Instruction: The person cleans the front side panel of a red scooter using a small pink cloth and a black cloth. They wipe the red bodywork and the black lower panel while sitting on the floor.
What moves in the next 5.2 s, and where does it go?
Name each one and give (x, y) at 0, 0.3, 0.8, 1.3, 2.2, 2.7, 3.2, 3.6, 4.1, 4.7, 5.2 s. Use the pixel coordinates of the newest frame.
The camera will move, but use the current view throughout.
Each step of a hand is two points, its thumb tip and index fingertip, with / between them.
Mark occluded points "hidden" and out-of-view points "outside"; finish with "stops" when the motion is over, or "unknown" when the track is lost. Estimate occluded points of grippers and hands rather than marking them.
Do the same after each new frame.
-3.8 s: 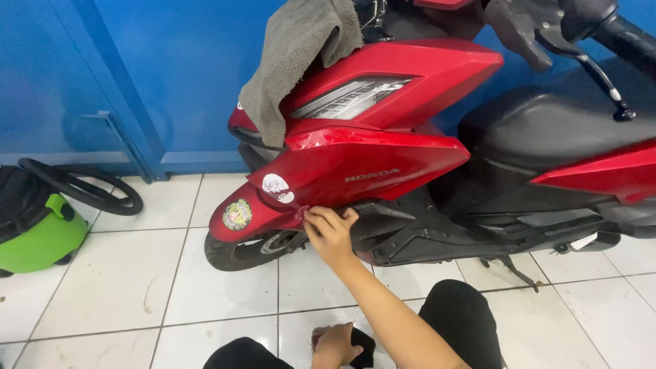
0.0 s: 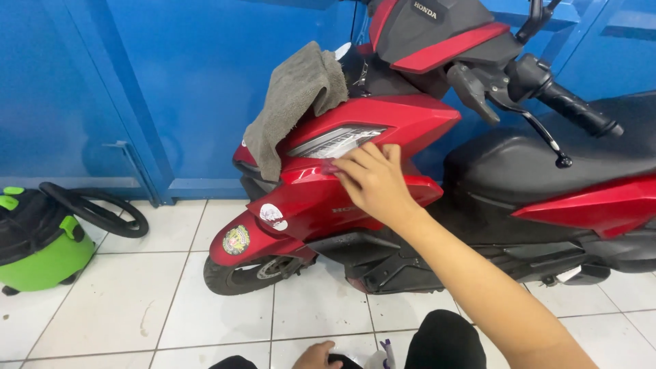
small pink cloth: (329, 166) (416, 172) (328, 173) (380, 174) (338, 174) (396, 177) (381, 179) (364, 179) (360, 180) (322, 181) (289, 203)
left hand: (343, 364)/(334, 344) (303, 364)/(299, 347) (297, 349)/(292, 351) (289, 351)/(282, 351) (288, 347)/(278, 346) outside/(270, 362) (189, 323)/(206, 335) (105, 311)/(104, 317) (107, 316)/(120, 319) (100, 324)/(107, 335) (95, 320)/(106, 338)
right hand: (338, 170)/(335, 165) (423, 177)/(423, 174) (338, 175)/(335, 169) (390, 179)/(384, 170) (350, 176)/(345, 169) (404, 181)/(399, 173) (387, 185)/(384, 176) (374, 182)/(371, 176) (366, 181)/(365, 176) (336, 180)/(328, 178) (305, 203)/(293, 202)

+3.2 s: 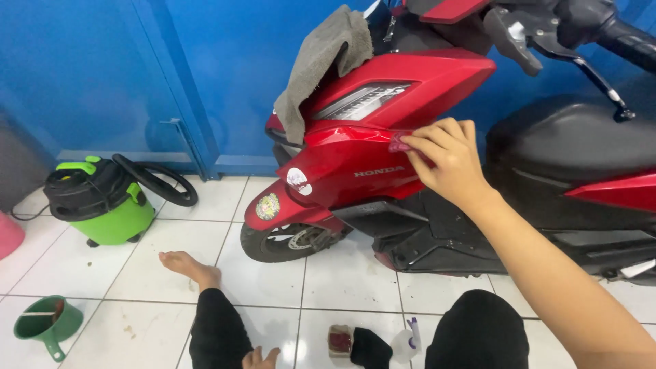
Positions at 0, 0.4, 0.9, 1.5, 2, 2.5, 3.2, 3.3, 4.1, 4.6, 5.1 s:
small pink cloth: (398, 142) (381, 144) (375, 143) (338, 144) (309, 169) (305, 164) (323, 194) (319, 189) (341, 206) (387, 194) (416, 163)
left hand: (222, 281)/(237, 296) (153, 260)/(153, 268) (152, 262)/(165, 270) (146, 267)/(154, 281) (143, 264)/(153, 284) (139, 274)/(151, 286) (139, 273)/(150, 287) (140, 279)/(149, 286) (140, 272)/(151, 286) (146, 261)/(152, 288) (150, 262)/(152, 289)
right hand: (404, 149)/(401, 139) (391, 146)/(388, 140) (382, 144)/(380, 139) (352, 143)/(343, 140) (324, 170)/(312, 168) (322, 171)/(312, 167) (338, 188)/(327, 188) (335, 187)/(324, 187) (352, 202)/(343, 201) (399, 190)/(393, 188) (426, 162)/(421, 160)

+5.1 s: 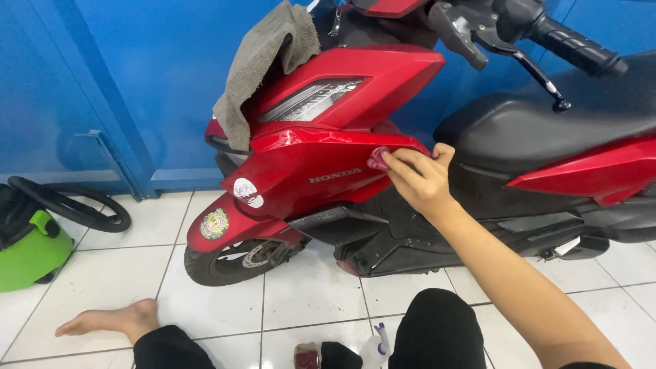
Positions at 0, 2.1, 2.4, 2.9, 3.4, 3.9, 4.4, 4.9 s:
small pink cloth: (378, 159) (403, 148) (401, 159) (403, 134) (270, 134) (352, 133) (345, 134) (266, 143)
left hand: (64, 304)/(71, 337) (118, 263)/(70, 320) (79, 271)/(75, 329) (65, 307)/(75, 336) (58, 322)/(73, 335) (63, 318)/(69, 335) (54, 335)/(66, 334) (53, 315)/(67, 332)
right hand: (388, 157)/(384, 155) (409, 151)/(410, 149) (398, 168)/(397, 167) (412, 138)/(410, 135) (290, 128)/(285, 133) (365, 138)/(359, 131) (359, 139)/(350, 130) (282, 140)/(278, 142)

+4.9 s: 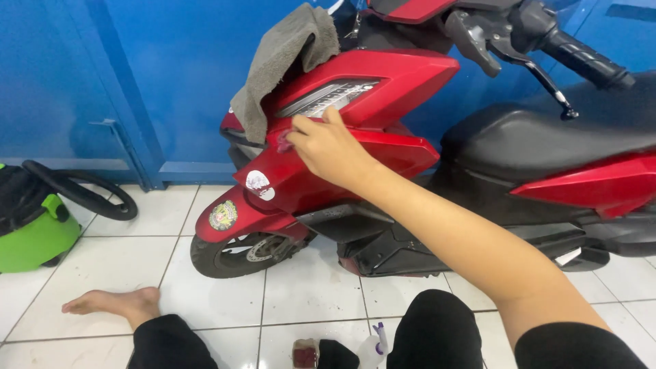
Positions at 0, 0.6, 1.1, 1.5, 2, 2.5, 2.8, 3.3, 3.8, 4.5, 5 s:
small pink cloth: (284, 141) (427, 143) (430, 166) (398, 181) (405, 178) (374, 191) (349, 202) (327, 216) (295, 224) (288, 218) (315, 215)
left hand: (65, 296)/(75, 314) (75, 302)/(76, 318) (75, 302)/(76, 318) (75, 295)/(73, 317) (76, 285)/(78, 317) (83, 273)/(80, 316) (70, 306)/(75, 316) (71, 283)/(76, 313) (64, 302)/(74, 316) (75, 287)/(78, 311) (80, 281)/(79, 310)
right hand: (300, 139)/(295, 141) (430, 147)/(429, 144) (428, 168)/(432, 171) (405, 186)/(404, 182) (404, 184)/(404, 183) (386, 190)/(386, 188) (357, 206)/(356, 200) (336, 218)/(332, 211) (301, 228)/(299, 220) (310, 223)/(296, 216) (327, 218)/(319, 212)

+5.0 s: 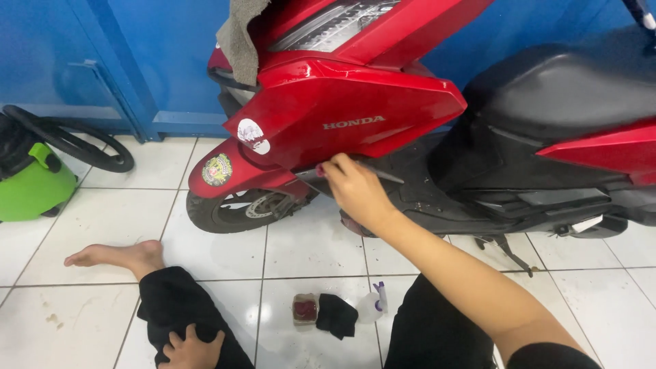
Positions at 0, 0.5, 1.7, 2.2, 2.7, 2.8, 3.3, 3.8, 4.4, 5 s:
small pink cloth: (321, 170) (386, 175) (320, 178) (326, 191) (348, 204) (330, 191) (379, 190) (375, 188) (349, 210) (340, 210)
left hand: (71, 237)/(79, 264) (85, 225)/(85, 264) (71, 250)/(81, 269) (69, 234)/(79, 267) (71, 229)/(74, 267) (75, 223)/(72, 267) (71, 260)/(81, 267) (72, 244)/(77, 266) (62, 242)/(73, 263) (62, 242)/(73, 263)
right hand: (334, 174)/(326, 167) (390, 175)/(387, 170) (325, 182)/(322, 181) (330, 188)/(327, 188) (348, 200)/(351, 203) (333, 192)/(334, 192) (378, 192)/(379, 190) (376, 192)/(378, 193) (349, 215)/(348, 212) (341, 217)/(338, 211)

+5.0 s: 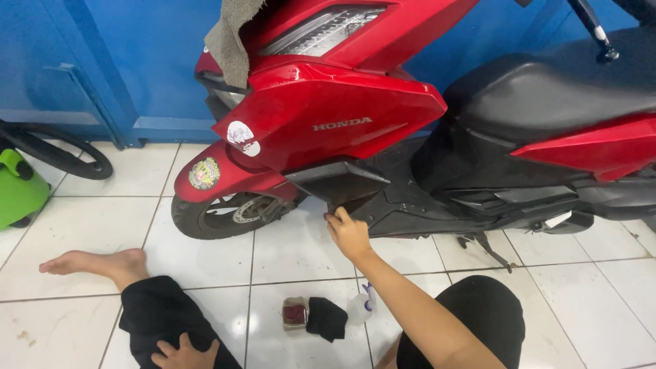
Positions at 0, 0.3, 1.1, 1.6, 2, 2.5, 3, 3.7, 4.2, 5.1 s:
small pink cloth: (330, 214) (347, 209) (338, 199) (323, 206) (295, 188) (347, 202) (319, 173) (353, 181) (388, 177) (330, 216)
left hand: (45, 251)/(54, 275) (48, 244)/(55, 276) (66, 230)/(60, 280) (48, 272)/(59, 280) (40, 264)/(57, 281) (41, 260)/(55, 283) (41, 264)/(56, 285) (48, 246)/(54, 282) (67, 222)/(60, 277) (45, 253)/(54, 277)
right hand: (331, 221)/(329, 215) (346, 214)/(348, 210) (340, 199)/(341, 204) (329, 206)/(328, 207) (302, 188)/(304, 194) (345, 199)/(349, 202) (324, 172)/(325, 171) (358, 179)/(359, 179) (392, 176)/(387, 177) (332, 221)/(332, 221)

